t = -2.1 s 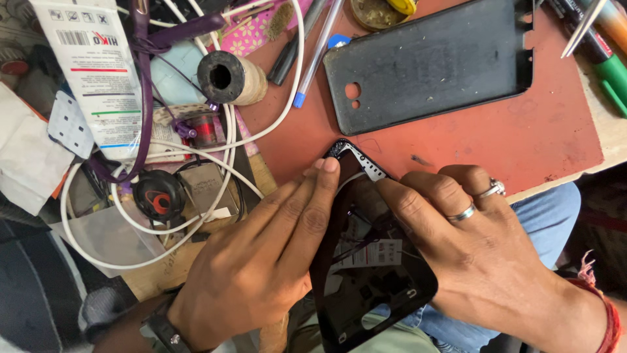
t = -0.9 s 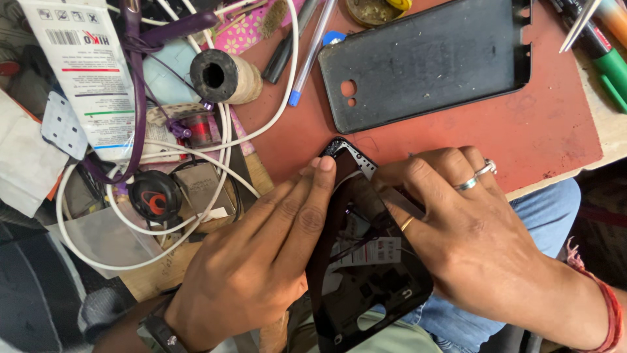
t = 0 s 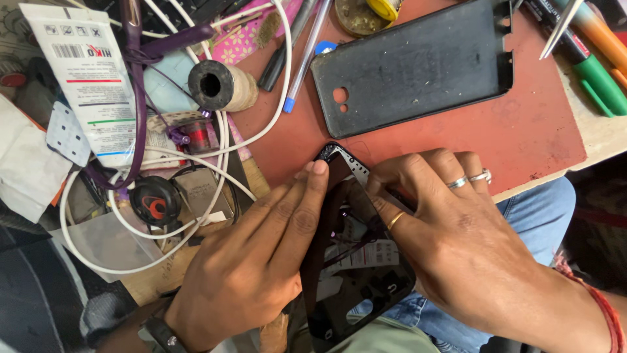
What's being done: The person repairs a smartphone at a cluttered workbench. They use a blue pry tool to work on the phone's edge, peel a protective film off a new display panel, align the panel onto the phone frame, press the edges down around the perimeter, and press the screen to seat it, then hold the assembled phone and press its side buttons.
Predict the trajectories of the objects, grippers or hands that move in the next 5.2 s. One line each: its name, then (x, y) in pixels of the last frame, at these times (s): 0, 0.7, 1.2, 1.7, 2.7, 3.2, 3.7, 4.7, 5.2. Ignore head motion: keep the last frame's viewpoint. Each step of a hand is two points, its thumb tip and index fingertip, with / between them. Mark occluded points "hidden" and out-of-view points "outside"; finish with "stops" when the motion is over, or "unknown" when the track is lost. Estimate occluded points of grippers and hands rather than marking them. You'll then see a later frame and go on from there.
left hand: (287, 248)/(311, 165) (285, 244)/(311, 167) (285, 247)/(309, 170) (284, 245)/(311, 167) (291, 244)/(312, 173) (293, 239)/(312, 169) (297, 237)/(310, 169) (283, 246)/(310, 171) (284, 245)/(315, 175)
right hand: (406, 233)/(371, 197) (387, 231)/(358, 202) (386, 222)/(381, 203) (383, 226)/(381, 209) (385, 228)/(381, 200) (396, 243)/(382, 209) (382, 259)/(368, 239) (422, 226)/(407, 199) (407, 261)/(401, 223)

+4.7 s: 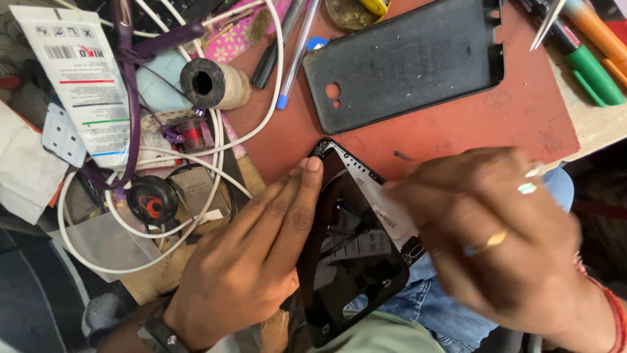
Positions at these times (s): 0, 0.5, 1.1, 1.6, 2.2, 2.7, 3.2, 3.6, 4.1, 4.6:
black smartphone with display panel: (353, 241) (353, 242) (360, 245) (371, 240) (372, 223) (369, 216) (358, 207) (356, 203) stops
left hand: (280, 242)/(304, 165) (281, 240)/(309, 169) (292, 235)/(314, 169) (321, 255)/(311, 168) (324, 238)/(277, 135) (320, 237)/(273, 136) (303, 228)/(281, 142) (284, 228)/(297, 170) (299, 230)/(296, 168) (298, 224)/(297, 167)
right hand: (418, 218)/(402, 192) (404, 254)/(396, 215) (345, 348)/(446, 239) (352, 311)/(432, 268) (381, 278)/(447, 246) (379, 271)/(446, 232) (375, 261)/(431, 228) (377, 255)/(427, 221) stops

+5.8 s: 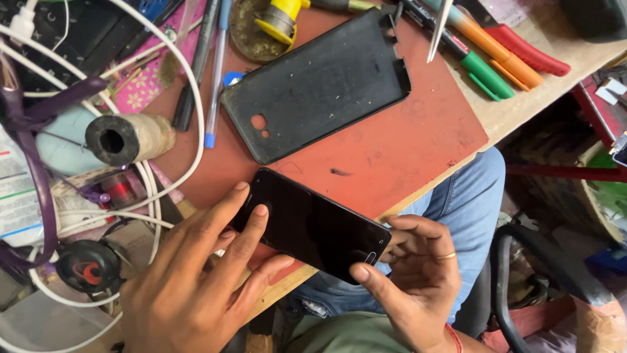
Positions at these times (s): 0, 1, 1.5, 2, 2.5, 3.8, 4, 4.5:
black smartphone with display panel: (313, 226) (314, 222) (316, 225) (311, 231) (308, 224) (241, 218) stops
left hand: (285, 257)/(256, 209) (272, 249)/(272, 214) (273, 247)/(273, 216) (271, 250)/(278, 215) (277, 248)/(275, 216) (213, 257)/(215, 194) (206, 255)/(219, 191) (208, 255)/(219, 196)
right hand: (359, 270)/(394, 218) (372, 221)/(383, 188) (373, 222)/(376, 192) (354, 234)/(364, 202) (339, 223)/(351, 200) (271, 207)/(276, 176) (269, 214)/(277, 186) (268, 214)/(283, 190)

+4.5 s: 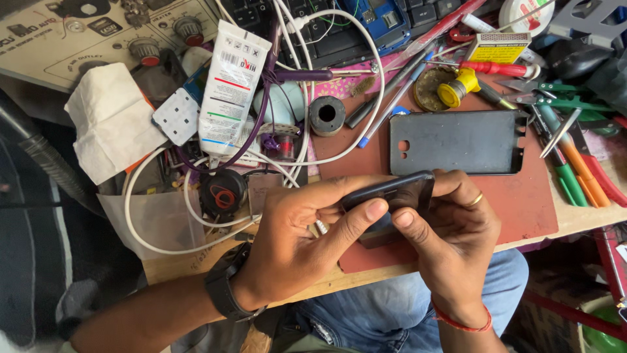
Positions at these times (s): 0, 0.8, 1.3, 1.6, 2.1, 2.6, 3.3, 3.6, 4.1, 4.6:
black smartphone with display panel: (388, 204) (398, 217) (416, 239) (414, 240) (413, 238) (417, 242) (412, 241) (419, 245) (413, 242) (407, 232)
left hand: (377, 213)/(390, 179) (383, 237)/(394, 202) (399, 258)/(415, 217) (406, 261)/(415, 218) (397, 250)/(412, 213) (394, 251)/(414, 217) (402, 252)/(417, 216) (402, 255)/(419, 216) (401, 251)/(415, 216) (400, 242)/(413, 210)
right hand: (398, 210)/(415, 198) (410, 225)/(427, 204) (424, 249)/(435, 224) (418, 246)/(434, 223) (406, 244)/(437, 220) (398, 247)/(439, 215) (469, 227)/(447, 210) (408, 258)/(471, 222) (549, 221)/(501, 235) (467, 215)/(456, 211)

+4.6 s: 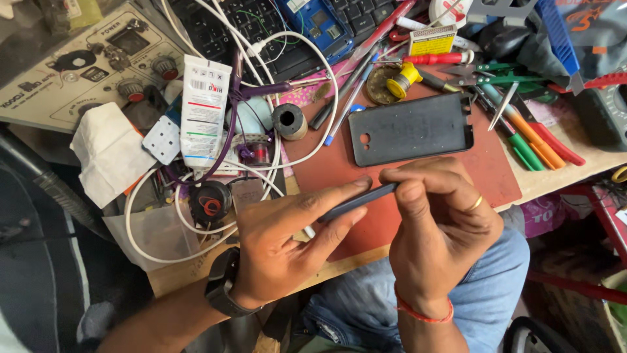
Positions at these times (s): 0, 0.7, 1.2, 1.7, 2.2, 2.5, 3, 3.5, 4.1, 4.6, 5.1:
black smartphone with display panel: (359, 201) (346, 181) (346, 190) (345, 183) (341, 171) (340, 171) (341, 166) (344, 167) (347, 173) (344, 189) (343, 187)
left hand: (354, 212)/(357, 180) (347, 191)/(346, 160) (345, 201)/(341, 169) (344, 194)/(343, 163) (339, 179)/(331, 153) (340, 179)/(332, 149) (339, 177)/(333, 150) (340, 178)/(336, 151) (342, 181)/(347, 152) (350, 194)/(340, 168) (342, 187)/(328, 165)
right hand: (405, 178)/(401, 178) (427, 144)/(421, 150) (389, 173)/(383, 169) (440, 148)/(425, 174) (426, 138)/(422, 145) (354, 151)/(379, 129) (365, 141)/(378, 135) (363, 158)/(382, 139) (363, 181)/(386, 150) (368, 207)/(386, 189) (388, 196)/(436, 184)

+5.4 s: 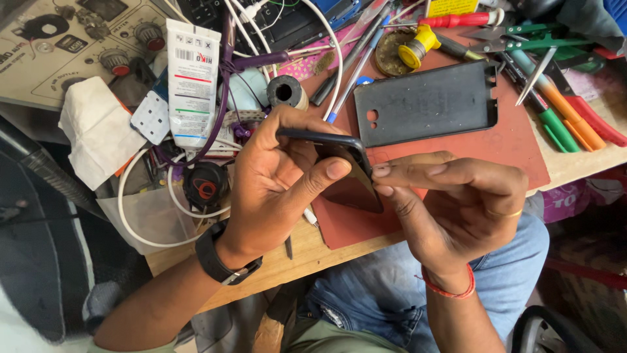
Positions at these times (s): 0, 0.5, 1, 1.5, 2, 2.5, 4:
left hand: (340, 167)/(326, 143) (339, 165)/(326, 140) (339, 165)/(326, 138) (339, 163)/(328, 136) (339, 163)/(328, 136) (341, 163)/(330, 136) (346, 168)/(350, 136)
right hand: (395, 178)/(451, 170) (394, 176)/(452, 164) (395, 174)/(457, 160) (396, 173)/(458, 158) (396, 173)/(458, 158) (399, 170)/(460, 161) (428, 156)/(432, 151)

